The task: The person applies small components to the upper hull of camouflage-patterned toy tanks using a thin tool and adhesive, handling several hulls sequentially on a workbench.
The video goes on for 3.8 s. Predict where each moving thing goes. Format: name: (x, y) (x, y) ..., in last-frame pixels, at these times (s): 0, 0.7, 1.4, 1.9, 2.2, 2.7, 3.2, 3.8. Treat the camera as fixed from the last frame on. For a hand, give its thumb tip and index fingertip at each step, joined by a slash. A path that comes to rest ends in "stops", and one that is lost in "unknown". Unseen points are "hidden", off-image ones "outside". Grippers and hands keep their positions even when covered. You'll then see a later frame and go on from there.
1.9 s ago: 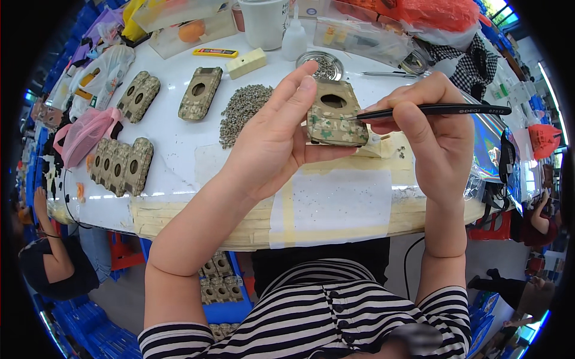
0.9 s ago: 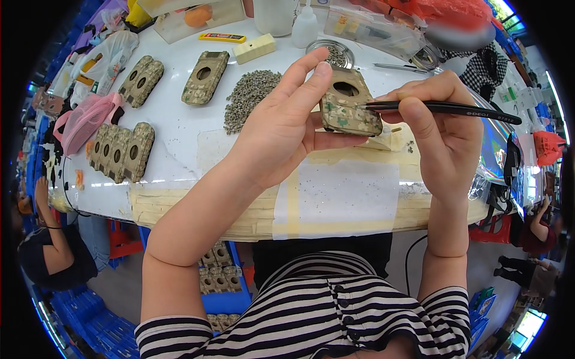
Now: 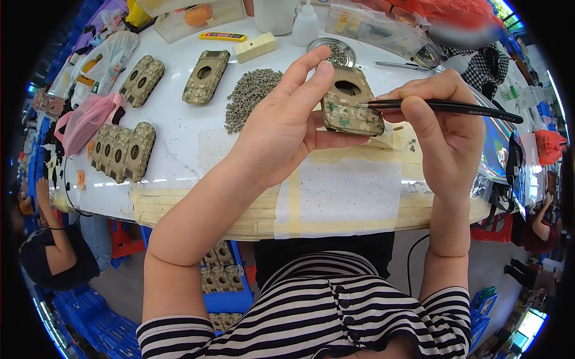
black tweezers: (443, 106) (442, 105) (442, 106) (443, 107) (448, 106) (431, 158) (471, 162) (447, 137)
thin wooden-handled glue applicator: (397, 128) (397, 128) (397, 128) (397, 128) (397, 128) (397, 128) (439, 123) (414, 113)
right hand: (406, 104)/(401, 96) (407, 100)/(403, 98) (408, 102)/(402, 100) (407, 104)/(402, 100) (432, 102)/(421, 89) (409, 133)/(413, 123) (436, 127)/(444, 119) (420, 110)/(413, 103)

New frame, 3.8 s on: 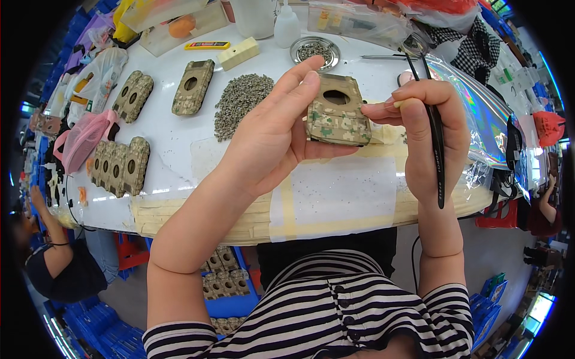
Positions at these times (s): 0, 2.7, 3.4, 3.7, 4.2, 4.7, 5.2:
camouflage toy tank hull: (338, 109) (318, 98) (319, 99) (319, 98) (319, 98) (315, 97) (329, 101)
black tweezers: (435, 127) (423, 214) (422, 213) (422, 213) (423, 212) (431, 204) (452, 126)
thin wooden-handled glue applicator: (396, 105) (387, 122) stops
left hand: (305, 70)/(325, 65) (293, 73)/(323, 56) (293, 73)/(324, 56) unknown
right hand: (404, 102)/(396, 95) (400, 204)/(410, 198) (400, 203)/(409, 197) (400, 204)/(410, 198) (400, 203)/(409, 197) (411, 197)/(417, 193) (442, 117)/(430, 123)

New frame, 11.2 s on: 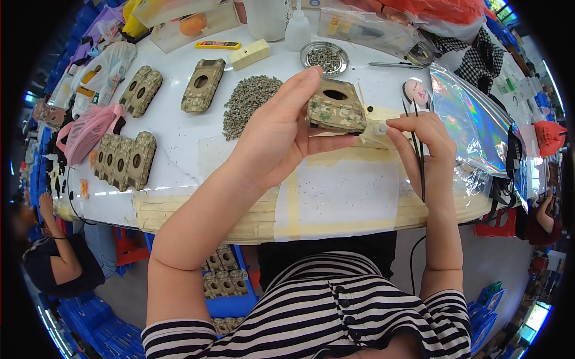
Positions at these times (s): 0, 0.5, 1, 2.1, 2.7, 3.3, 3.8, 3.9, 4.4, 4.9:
black tweezers: (419, 148) (455, 135) (439, 129) (418, 154) (388, 203) (373, 226) (361, 219) (364, 200) (347, 237) (339, 237)
thin wooden-handled glue applicator: (387, 125) (414, 114) (399, 114) (391, 132) (391, 132) (391, 132) (391, 132) (391, 132) hidden hidden
left hand: (309, 72)/(330, 71) (316, 77)/(340, 78) unknown
right hand: (396, 131)/(400, 125) (421, 110)/(418, 105) (409, 106)/(401, 107) (393, 131)/(402, 117) (356, 210)/(361, 186) (343, 227)/(344, 210) (329, 220)/(337, 203) (331, 211)/(340, 194) (320, 229)/(330, 216) (317, 227)/(328, 213)

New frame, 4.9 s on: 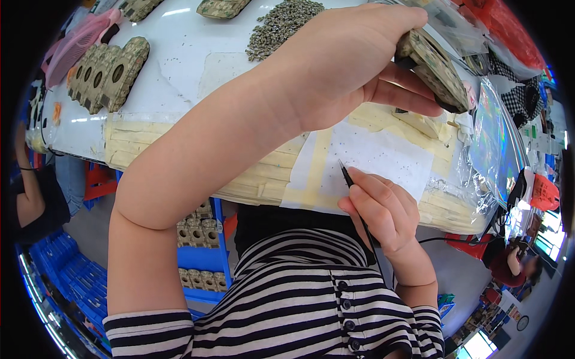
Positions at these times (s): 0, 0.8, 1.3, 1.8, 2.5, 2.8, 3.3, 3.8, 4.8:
camouflage toy tank hull: (434, 70) (435, 70) (428, 67) (407, 65) (406, 79) (405, 79) (406, 78) hidden hidden
black tweezers: (363, 220) (363, 220) (397, 227) (525, 129) (525, 133) stops
left hand: (427, 10)/(445, 52) (421, 10)/(444, 54) (411, 7)/(436, 49) (408, 14)/(421, 33) (413, 28)/(428, 51) stops
right hand: (336, 200)/(358, 189) (336, 198)/(357, 190) (357, 208)/(381, 197) (531, 117)/(507, 113) (517, 114)/(492, 108) (512, 114)/(490, 106) (511, 119)/(492, 108) unknown

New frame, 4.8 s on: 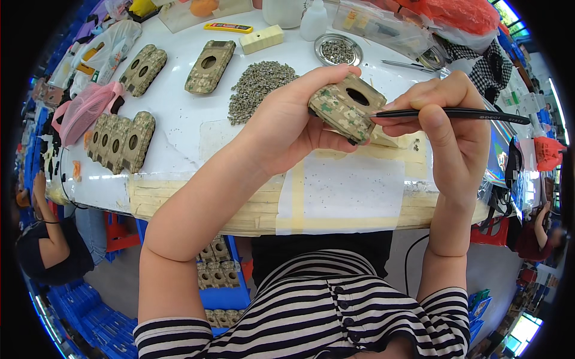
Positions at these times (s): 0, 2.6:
black tweezers: (449, 112) (488, 110)
right hand: (429, 107)/(415, 104) (488, 98)/(461, 75)

